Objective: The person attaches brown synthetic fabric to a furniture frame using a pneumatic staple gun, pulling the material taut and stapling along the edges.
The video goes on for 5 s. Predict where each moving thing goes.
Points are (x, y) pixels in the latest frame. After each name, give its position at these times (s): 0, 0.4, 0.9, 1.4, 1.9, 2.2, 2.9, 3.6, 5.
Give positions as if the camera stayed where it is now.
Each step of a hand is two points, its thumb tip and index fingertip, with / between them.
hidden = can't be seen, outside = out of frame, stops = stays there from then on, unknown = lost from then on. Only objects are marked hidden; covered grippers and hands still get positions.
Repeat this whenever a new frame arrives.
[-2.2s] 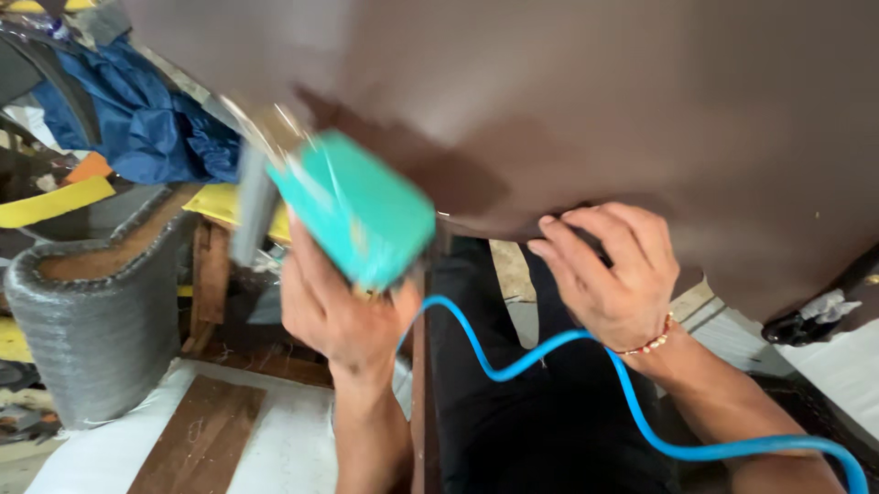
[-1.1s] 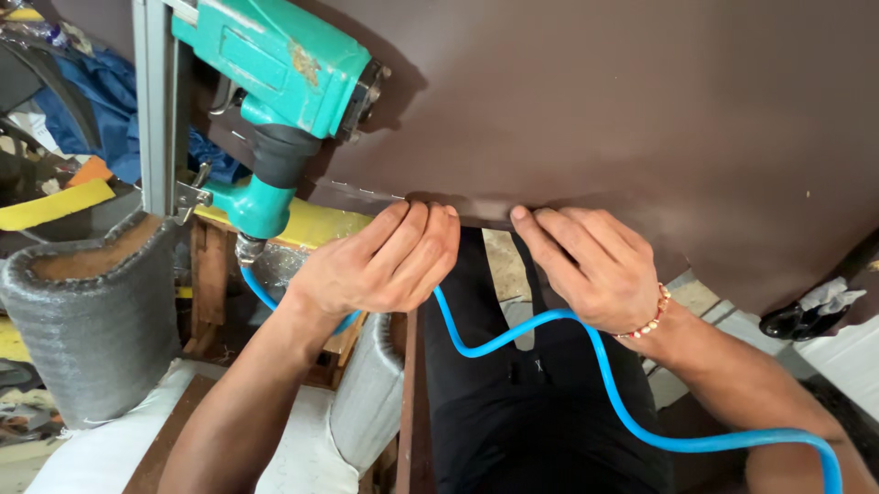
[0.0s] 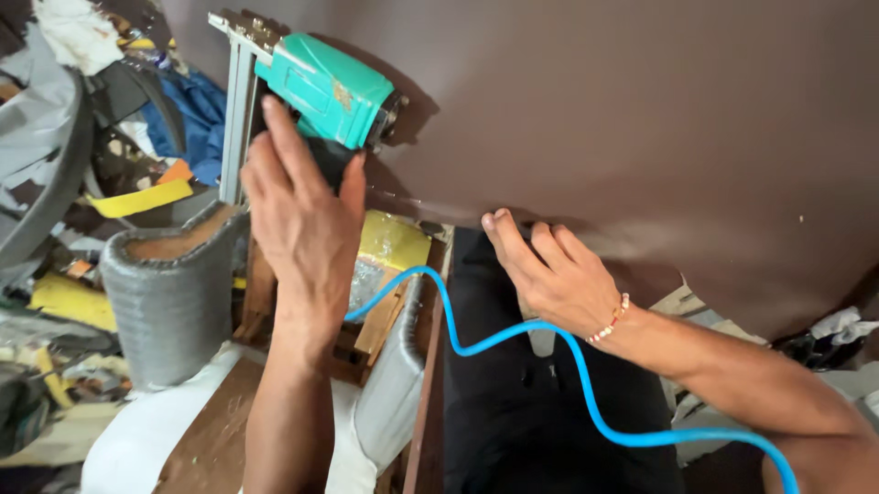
teal pneumatic staple gun: (313, 107) (389, 297) (438, 294) (452, 321) (478, 308) (476, 315) (499, 314) (498, 310) (344, 169)
brown synthetic leather sheet: (549, 117) (573, 115) (552, 115) (552, 112) (555, 118) (567, 119) (563, 127) (575, 126) (703, 169)
blue coiled air hose: (543, 325) (595, 398) (598, 376) (603, 370) (612, 370) (618, 370) (630, 372) (623, 371) (583, 371)
left hand: (363, 163)/(272, 104) (432, 338)/(398, 300) (469, 324)/(441, 301) (468, 330)/(449, 302) (487, 325)/(469, 291) (486, 325)/(471, 296) (507, 330)/(490, 300) (506, 327)/(489, 298) (392, 335)/(394, 322)
right hand: (526, 256)/(497, 216) (517, 259)/(494, 219) (515, 255)/(485, 219) (518, 252)/(494, 219) (523, 251)/(511, 225) (535, 254)/(519, 227) (539, 270)/(542, 241) (541, 265)/(544, 240) (563, 310)/(556, 305)

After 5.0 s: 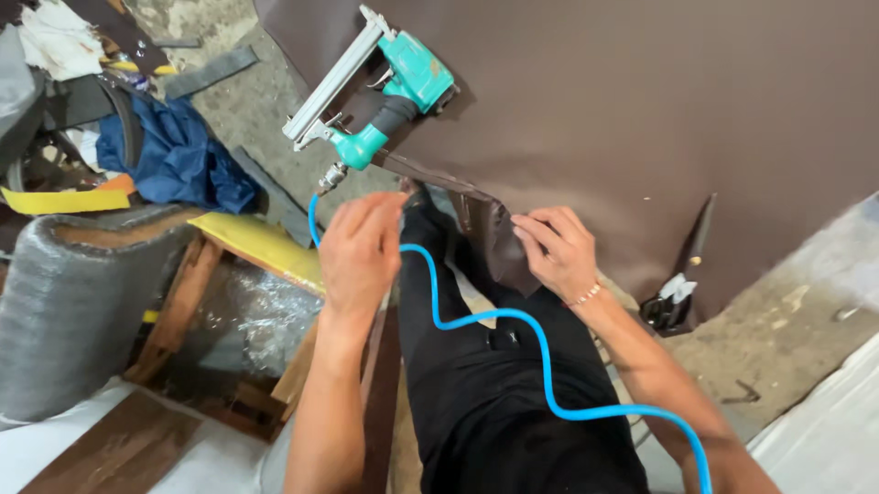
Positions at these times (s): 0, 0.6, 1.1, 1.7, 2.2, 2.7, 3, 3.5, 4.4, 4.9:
teal pneumatic staple gun: (385, 96) (385, 96) (385, 96) (385, 96) (385, 96) (385, 96) (385, 96) (385, 96) (392, 68) (463, 262)
brown synthetic leather sheet: (591, 117) (604, 64) (602, 88) (618, 128) (602, 134) (585, 135) (570, 138) (588, 121) (562, 111) (535, 102)
blue coiled air hose: (515, 314) (515, 314) (515, 314) (515, 314) (515, 314) (515, 314) (515, 314) (515, 314) (548, 265) (567, 313)
left hand: (395, 210)/(401, 193) (361, 240)/(355, 233) (393, 277)/(396, 279) (525, 239)/(502, 213) (525, 221)/(510, 217) (511, 220)/(502, 220) (501, 217)/(499, 226) (510, 218)/(506, 226) (416, 114)/(383, 60) (480, 248)/(466, 226)
right hand: (511, 223)/(508, 212) (451, 170)/(450, 163) (506, 217)/(520, 200) (521, 218)/(522, 208) (537, 206)/(533, 193) (523, 207)/(517, 198) (516, 208)/(507, 200) (524, 216)/(507, 195) (526, 218)/(514, 193) (517, 225)/(511, 215)

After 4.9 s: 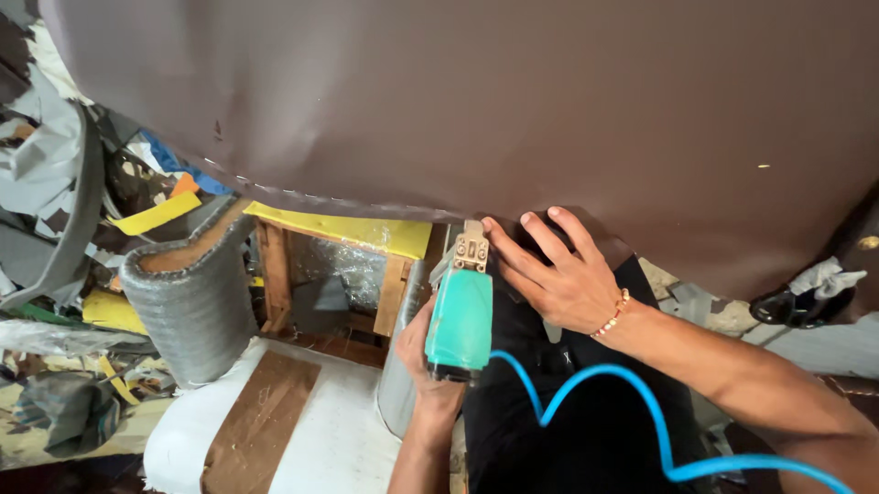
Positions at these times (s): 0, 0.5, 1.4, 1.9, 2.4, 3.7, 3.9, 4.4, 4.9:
teal pneumatic staple gun: (461, 309) (462, 315) (445, 321) (317, 179) (369, 148) stops
brown synthetic leather sheet: (488, 117) (474, 110) (490, 95) (486, 117) (490, 112) (539, 143) (542, 140) (580, 114) (579, 106)
blue coiled air hose: (604, 369) (594, 372) (593, 375) (534, 341) (560, 331) stops
left hand: (468, 310)/(447, 283) (473, 314)/(454, 286) (459, 314)/(437, 293) (352, 224)/(270, 199) (477, 289)/(457, 269) (495, 305)/(461, 297) (491, 298)/(473, 297) (494, 286)/(491, 303) (508, 284)/(492, 296)
right hand: (516, 270)/(508, 253) (512, 263)/(509, 251) (514, 257)/(502, 241) (510, 252)/(496, 246) (503, 248)/(481, 243) (494, 256)/(466, 268) (495, 255)/(467, 267) (521, 265)/(498, 249) (537, 283)/(517, 256)

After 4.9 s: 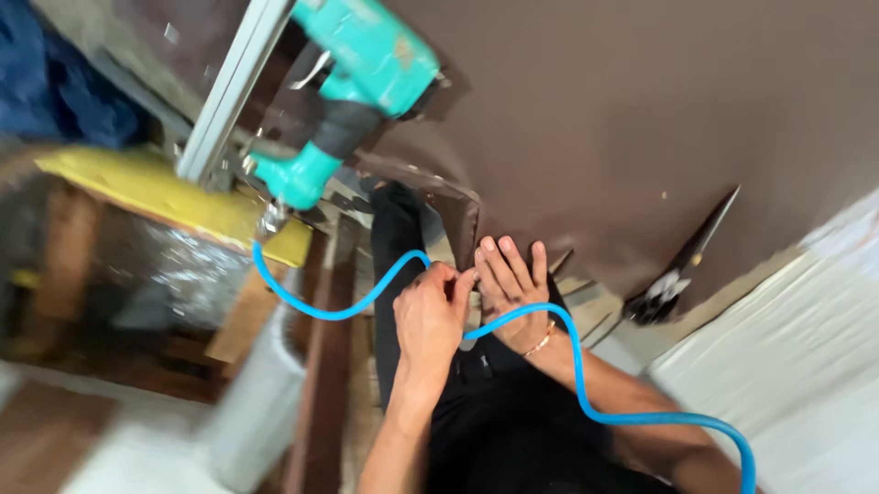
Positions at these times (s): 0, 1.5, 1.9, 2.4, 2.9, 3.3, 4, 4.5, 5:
teal pneumatic staple gun: (330, 85) (372, 293) (377, 301) (391, 302) (384, 280) (384, 275) (397, 327) (407, 325) (389, 316)
brown synthetic leather sheet: (577, 123) (523, 146) (522, 143) (522, 139) (525, 140) (527, 140) (519, 152) stops
blue coiled air hose: (522, 312) (496, 384) (486, 374) (490, 371) (485, 365) (478, 368) (469, 388) stops
left hand: (474, 272)/(454, 285) (407, 315)/(410, 267) (396, 300)/(411, 262) (401, 295)/(420, 260) (404, 283)/(415, 241) (394, 280)/(406, 239) (398, 327)/(411, 287) (398, 321)/(418, 284) (391, 304)/(394, 278)
right hand: (487, 278)/(479, 249) (479, 273)/(481, 244) (478, 273)/(473, 252) (478, 270)/(473, 255) (482, 264)/(479, 252) (481, 259)/(480, 258) (475, 274)/(475, 272) (475, 280)/(474, 274) (476, 277)/(476, 280)

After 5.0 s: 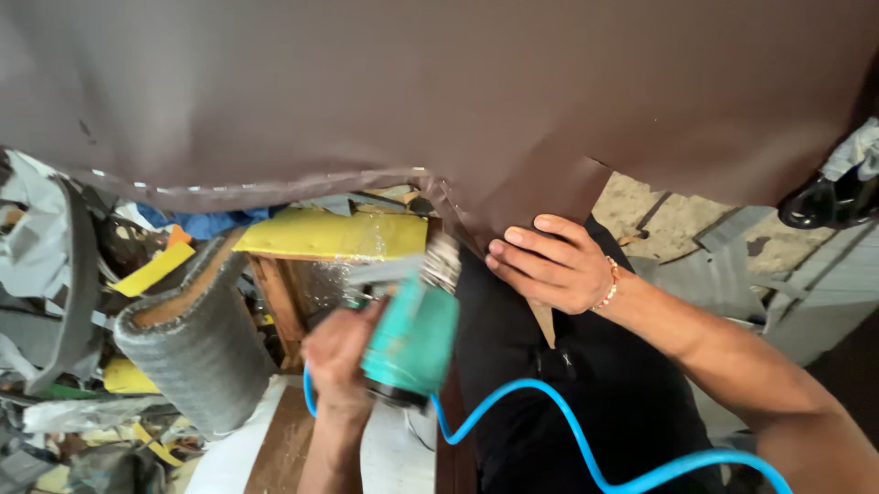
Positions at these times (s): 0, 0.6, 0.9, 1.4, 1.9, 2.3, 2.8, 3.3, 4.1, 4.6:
teal pneumatic staple gun: (409, 327) (254, 128) (266, 153) stops
brown synthetic leather sheet: (453, 96) (494, 80) outside outside outside outside outside stops
blue coiled air hose: (529, 384) (516, 382) (516, 382) (516, 382) (516, 382) (516, 382) outside (484, 447) (143, 328) (435, 354)
large black-handled scissors: (841, 176) (841, 176) (841, 176) (841, 176) (841, 176) (841, 176) (841, 176) (841, 176) (841, 176) outside
left hand: (388, 320)/(379, 293) (323, 192)/(212, 143) (359, 206)/(203, 159) (480, 274)/(484, 224) (548, 202)/(611, 161) (531, 218)/(597, 160) unknown
right hand: (504, 253)/(497, 259) (582, 249)/(597, 231) (604, 182)/(601, 161) (599, 327)/(607, 297) (638, 263)/(672, 199) (618, 198)/(635, 189) (503, 327)/(529, 286) (566, 368)/(568, 330) (762, 307)/(780, 285) outside

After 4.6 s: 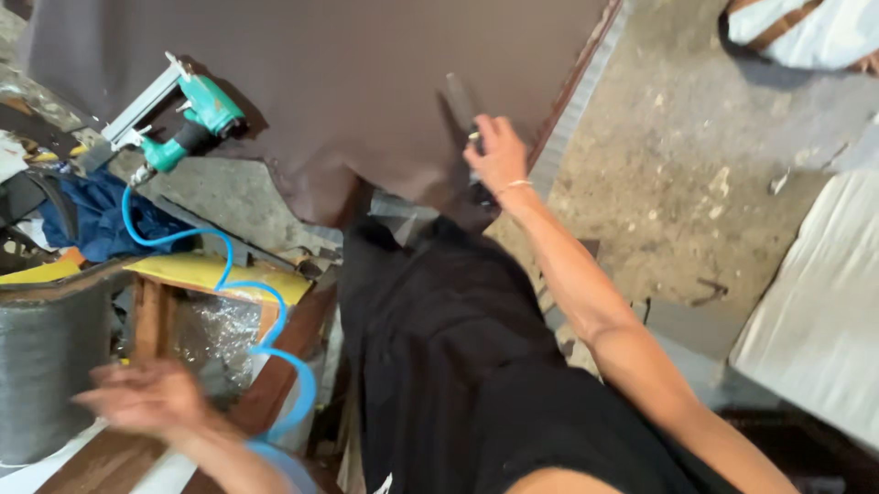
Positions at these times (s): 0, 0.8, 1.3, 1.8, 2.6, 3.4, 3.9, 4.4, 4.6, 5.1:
brown synthetic leather sheet: (330, 89) (322, 89) (372, 100) (371, 123) (372, 131) (378, 151) (384, 157) (382, 146) (377, 146) (379, 153)
blue coiled air hose: (268, 295) (234, 245) stops
large black-handled scissors: (471, 137) (558, 89) (558, 89) hidden hidden hidden hidden hidden hidden hidden
left hand: (99, 393)/(116, 391) (420, 172)/(424, 165) (494, 214)/(503, 193) (495, 222)/(506, 198) (490, 218)/(499, 196) (477, 206)/(487, 191) (484, 215)/(485, 208) (438, 192)/(450, 178) (429, 188)/(441, 178) (422, 190)/(423, 183)
right hand: (477, 144)/(486, 121) (510, 200)/(516, 199) (486, 230)/(488, 231) (486, 228)/(488, 226) (500, 212)/(505, 208) (500, 214)/(502, 208) (507, 214)/(503, 204) (494, 207)/(496, 210) (486, 208)/(494, 209) (469, 202)/(470, 191)

